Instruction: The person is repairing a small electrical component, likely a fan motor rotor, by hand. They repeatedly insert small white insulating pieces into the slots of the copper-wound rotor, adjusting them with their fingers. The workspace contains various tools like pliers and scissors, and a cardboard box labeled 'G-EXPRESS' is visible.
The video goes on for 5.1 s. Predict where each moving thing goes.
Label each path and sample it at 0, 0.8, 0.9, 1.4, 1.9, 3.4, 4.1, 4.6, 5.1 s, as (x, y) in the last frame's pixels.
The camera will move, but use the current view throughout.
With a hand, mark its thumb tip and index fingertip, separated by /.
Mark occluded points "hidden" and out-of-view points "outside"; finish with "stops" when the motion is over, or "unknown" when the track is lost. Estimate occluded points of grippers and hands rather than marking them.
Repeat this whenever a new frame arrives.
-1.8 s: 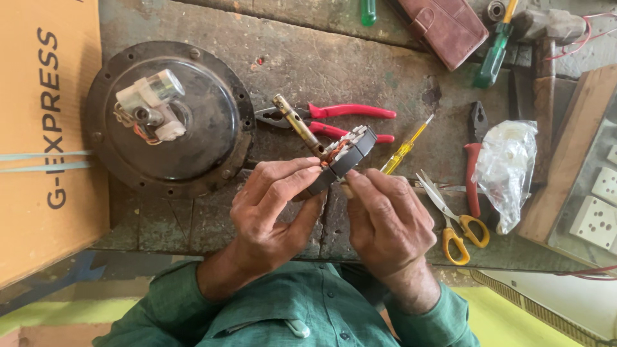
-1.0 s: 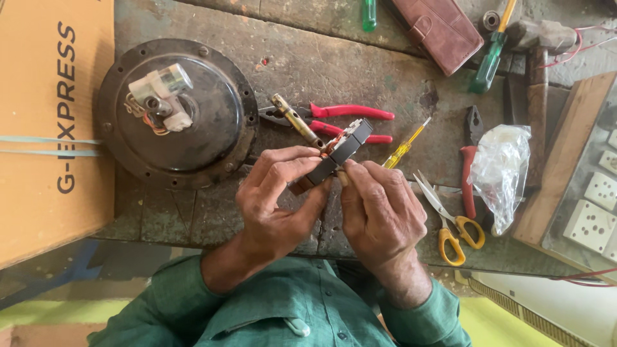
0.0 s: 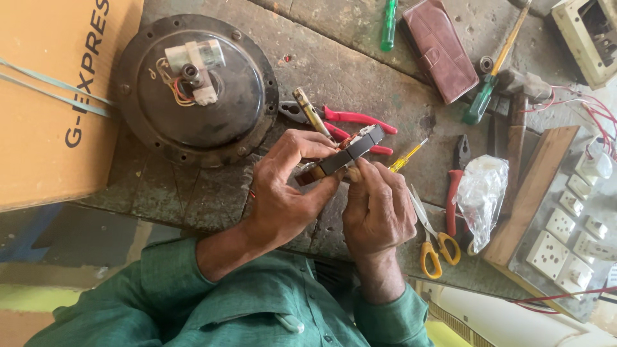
left hand: (339, 174)/(330, 153) (340, 175)/(331, 154) (340, 175)/(331, 154) (338, 176)/(331, 154) (338, 176)/(332, 155) (343, 166)/(340, 143) (348, 165)/(342, 142) stops

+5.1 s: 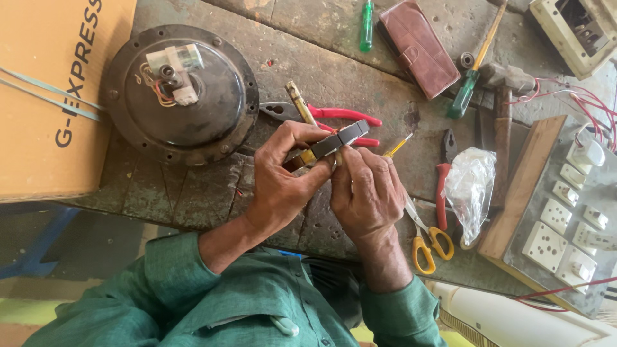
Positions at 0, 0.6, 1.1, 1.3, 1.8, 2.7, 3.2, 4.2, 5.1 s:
right hand: (341, 152)/(347, 146) (344, 157)/(345, 144) (346, 158)/(346, 146) (347, 157)/(347, 147) (347, 158)/(347, 148) (340, 163)/(343, 147) (340, 165)/(347, 154) (335, 167)/(336, 157) (344, 168)/(349, 158)

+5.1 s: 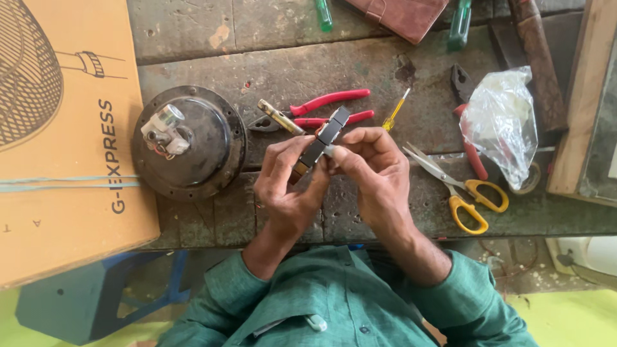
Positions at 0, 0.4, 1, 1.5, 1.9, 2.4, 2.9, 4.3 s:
black fan motor stator with copper coils and metal shaft: (319, 143) (327, 144) (331, 139) (331, 142) stops
small white insulating paper piece: (329, 150) (340, 153) (338, 149) (338, 152) (342, 158) (355, 149) hidden (333, 161)
left hand: (324, 158)/(309, 138) (329, 162)/(315, 139) (330, 159)/(319, 139) (329, 162)/(321, 144) (328, 165)/(324, 144) (329, 164)/(326, 144) (325, 164)/(321, 145) (317, 168)/(318, 141)
right hand: (343, 153)/(347, 140) (341, 160)/(336, 156) (339, 156)/(333, 158) (336, 157)/(333, 162) (339, 166)/(343, 157) (346, 161)/(362, 145) (340, 166)/(358, 150) (330, 172)/(343, 155)

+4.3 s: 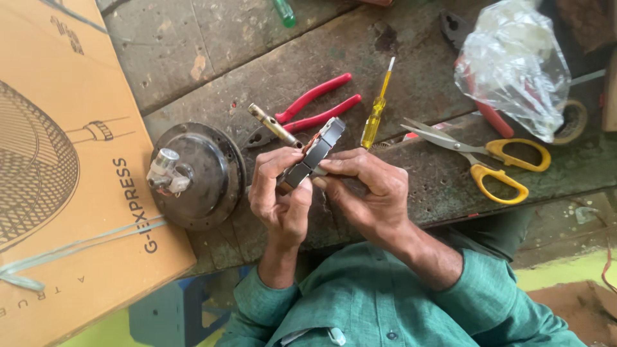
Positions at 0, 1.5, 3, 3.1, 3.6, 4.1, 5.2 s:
black fan motor stator with copper coils and metal shaft: (313, 154) (311, 154) (285, 140) (282, 140) (276, 134) (275, 135) (263, 139)
small white insulating paper piece: (319, 170) (321, 165) (353, 155) (351, 157) (353, 156) (353, 159) (333, 173)
left hand: (304, 180)/(295, 154) (309, 177)/(295, 157) (291, 161)/(253, 133) (288, 159)/(248, 130) (262, 147)/(241, 124) (259, 151)/(216, 121) (327, 180)/(326, 171)
right hand: (320, 181)/(327, 162) (325, 179)/(326, 163) (361, 166)/(361, 148) (360, 167)/(360, 149) (364, 166)/(361, 148) (364, 169)/(364, 148) (344, 182)/(342, 168)

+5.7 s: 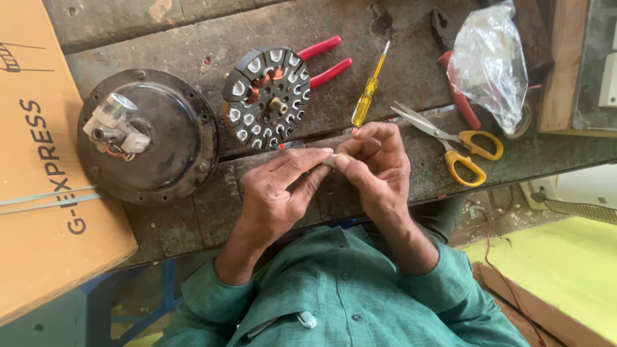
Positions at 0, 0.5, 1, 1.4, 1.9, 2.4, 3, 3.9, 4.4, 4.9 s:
small white insulating paper piece: (331, 160) (330, 158) (328, 157) (325, 156) (326, 157) (325, 156) (326, 153) (333, 148) (308, 114) (287, 105)
left hand: (326, 168)/(325, 148) (324, 166)/(321, 150) (322, 166)/(321, 151) (324, 163)/(319, 148) (322, 164)/(317, 150) (320, 163)/(317, 151) (323, 163)/(318, 145) (292, 154)/(275, 131) (248, 108)/(222, 71) (272, 120)/(239, 80)
right hand: (344, 160)/(360, 135) (338, 165)/(336, 150) (332, 160)/(335, 152) (332, 161)/(336, 153) (333, 162)/(334, 149) (331, 160)/(332, 152) (333, 157)/(333, 142) (337, 157)/(337, 139) (315, 122)/(319, 102) (294, 114)/(296, 95)

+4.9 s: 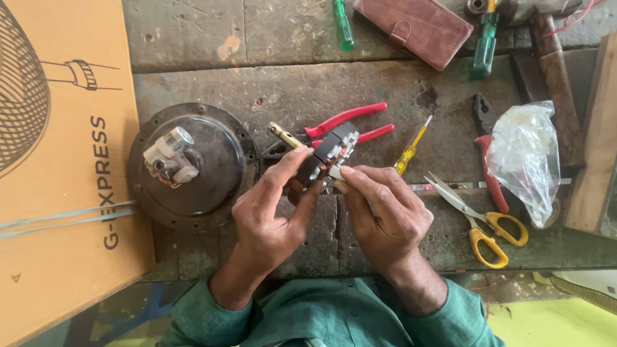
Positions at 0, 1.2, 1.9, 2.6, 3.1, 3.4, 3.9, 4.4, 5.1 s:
black fan motor stator with copper coils and metal shaft: (325, 159) (334, 165) stops
left hand: (319, 182)/(301, 146) (319, 186)/(306, 155) (319, 187)/(306, 160) stops

